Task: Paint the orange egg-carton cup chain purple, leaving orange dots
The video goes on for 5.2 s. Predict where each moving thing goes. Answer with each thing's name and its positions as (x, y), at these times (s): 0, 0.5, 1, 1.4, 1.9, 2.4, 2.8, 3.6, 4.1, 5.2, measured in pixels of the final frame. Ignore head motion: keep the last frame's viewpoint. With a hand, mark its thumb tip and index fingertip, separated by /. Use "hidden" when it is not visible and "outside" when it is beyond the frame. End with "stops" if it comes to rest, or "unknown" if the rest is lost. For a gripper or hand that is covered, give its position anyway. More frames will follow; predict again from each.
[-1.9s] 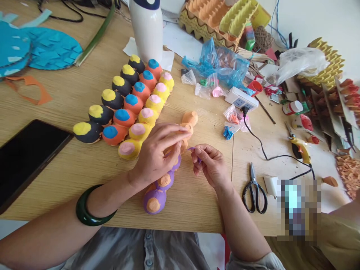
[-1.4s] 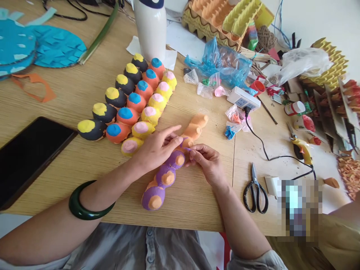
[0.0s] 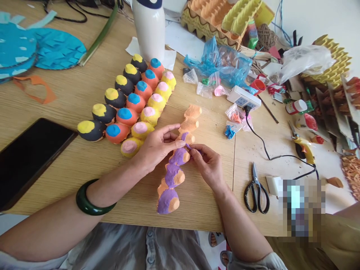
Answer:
orange and purple egg-carton cup chain: (181, 154) (180, 152) (181, 156) (181, 157) (186, 159) (186, 163) (185, 163) (184, 164) (185, 160) (185, 159)
left hand: (190, 141)/(183, 125) (187, 140)/(185, 126) (187, 143)/(187, 129) (196, 142)/(197, 141) (195, 142)/(199, 136) (194, 152)/(195, 138) (195, 155)/(193, 146) (198, 152)/(187, 160) (195, 148)/(197, 141) (195, 149)/(198, 145)
right hand: (189, 148)/(185, 148) (188, 149)/(187, 147) (187, 148)/(190, 152) (196, 147)/(198, 156) (206, 146)/(203, 156) (202, 147)/(205, 160) (200, 147)/(203, 160) (196, 147)/(199, 159) (198, 147)/(196, 152) (194, 147)/(194, 156)

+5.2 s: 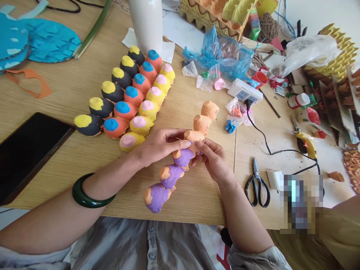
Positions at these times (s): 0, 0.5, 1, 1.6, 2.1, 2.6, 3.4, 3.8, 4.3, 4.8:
orange and purple egg-carton cup chain: (186, 154) (183, 155) (191, 151) (192, 157) (197, 158) (192, 156) (180, 157) (181, 154) (184, 151) (182, 151)
left hand: (196, 143)/(198, 139) (197, 141)/(192, 148) (196, 137)/(199, 133) (198, 143)/(193, 134) (197, 142)/(197, 129) (196, 139)/(196, 128) (196, 146)/(190, 134) (195, 142)/(192, 135) (192, 134)/(194, 127) (180, 130)/(186, 125)
right hand: (195, 140)/(194, 151) (189, 142)/(192, 154) (202, 136)/(202, 149) (203, 139)/(204, 152) (205, 139)/(204, 151) (202, 138)/(203, 152) (189, 144)/(193, 155) (191, 141)/(194, 154) (195, 136)/(197, 149) (203, 137)/(202, 133)

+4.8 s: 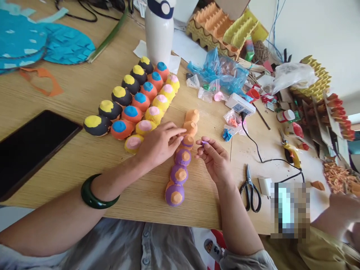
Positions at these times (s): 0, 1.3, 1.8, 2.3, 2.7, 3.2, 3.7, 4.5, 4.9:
small lump of purple clay: (204, 143) (200, 149) (199, 150) (197, 149) (199, 151) (198, 150) (198, 152) (198, 155) (197, 156)
left hand: (182, 136)/(187, 131) (193, 147)/(202, 146) (194, 147)/(200, 147) (193, 147)/(202, 144) (198, 149)/(199, 149) (196, 147)/(199, 146) (200, 152)/(201, 143) (200, 150)/(199, 149) (197, 149)/(198, 152)
right hand: (203, 143)/(202, 139) (200, 148)/(197, 149) (199, 149)/(194, 150) (201, 149)/(194, 154) (202, 148)/(193, 159) (200, 150)/(194, 154) (203, 147)/(194, 160) (200, 149)/(192, 159) (200, 149)/(193, 160)

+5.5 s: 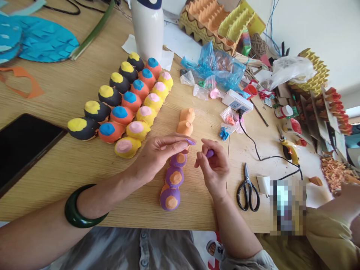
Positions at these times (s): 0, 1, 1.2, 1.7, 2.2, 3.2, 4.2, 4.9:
orange and purple egg-carton cup chain: (179, 157) (180, 159) (179, 164) (172, 170) (169, 170) (176, 171) stops
small lump of purple clay: (209, 154) (200, 141) (198, 144) (200, 156) (198, 159) hidden hidden hidden
left hand: (191, 143)/(196, 144) (183, 135)/(187, 135) (189, 140)/(190, 145) (189, 141)/(193, 150) (193, 147)/(190, 152) (192, 159)/(196, 156) (190, 160)/(183, 159) (196, 163)/(193, 157)
right hand: (196, 151)/(199, 140) (200, 139)/(193, 143) (198, 143)/(192, 146) (191, 152)/(184, 148) (188, 156)/(182, 153) (192, 156)/(191, 163) (185, 154)/(189, 164) (189, 150)/(191, 163)

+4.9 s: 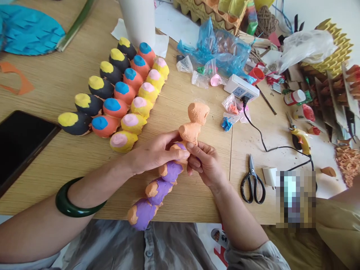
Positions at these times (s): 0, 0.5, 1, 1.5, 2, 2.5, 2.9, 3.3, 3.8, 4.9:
orange and purple egg-carton cup chain: (174, 164) (173, 163) (177, 163) (176, 163) (175, 163) (179, 166) (185, 170) (194, 173) (183, 169) (177, 168)
left hand: (195, 156)/(193, 150) (194, 158)/(198, 146) (197, 153)/(200, 140) (199, 151)/(203, 136) (192, 146)/(189, 138) (186, 147)/(189, 140) (192, 150)/(198, 144) (193, 153)/(203, 141) (191, 148)/(197, 143) (188, 147)/(191, 147)
right hand: (187, 142)/(191, 156) (186, 140)/(192, 155) (190, 139)/(193, 153) (192, 140)/(193, 154) (188, 142)/(189, 154) (191, 144)/(191, 151) (199, 145)/(202, 155) (206, 142)/(211, 156) (199, 144)/(201, 154) (186, 144)/(192, 154)

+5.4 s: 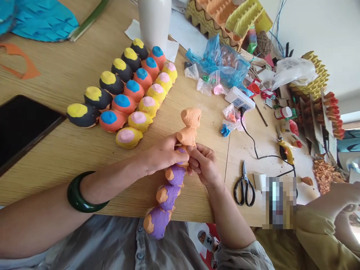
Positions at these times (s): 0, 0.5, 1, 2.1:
orange and purple egg-carton cup chain: (178, 169) (184, 167) (184, 168) (186, 161)
left hand: (194, 162)/(192, 150) (201, 157)/(199, 145) (198, 152)/(197, 147) (193, 137)/(195, 134)
right hand: (187, 145)/(189, 157) (196, 146)/(195, 155) (197, 146)/(197, 153) (201, 142)/(203, 151)

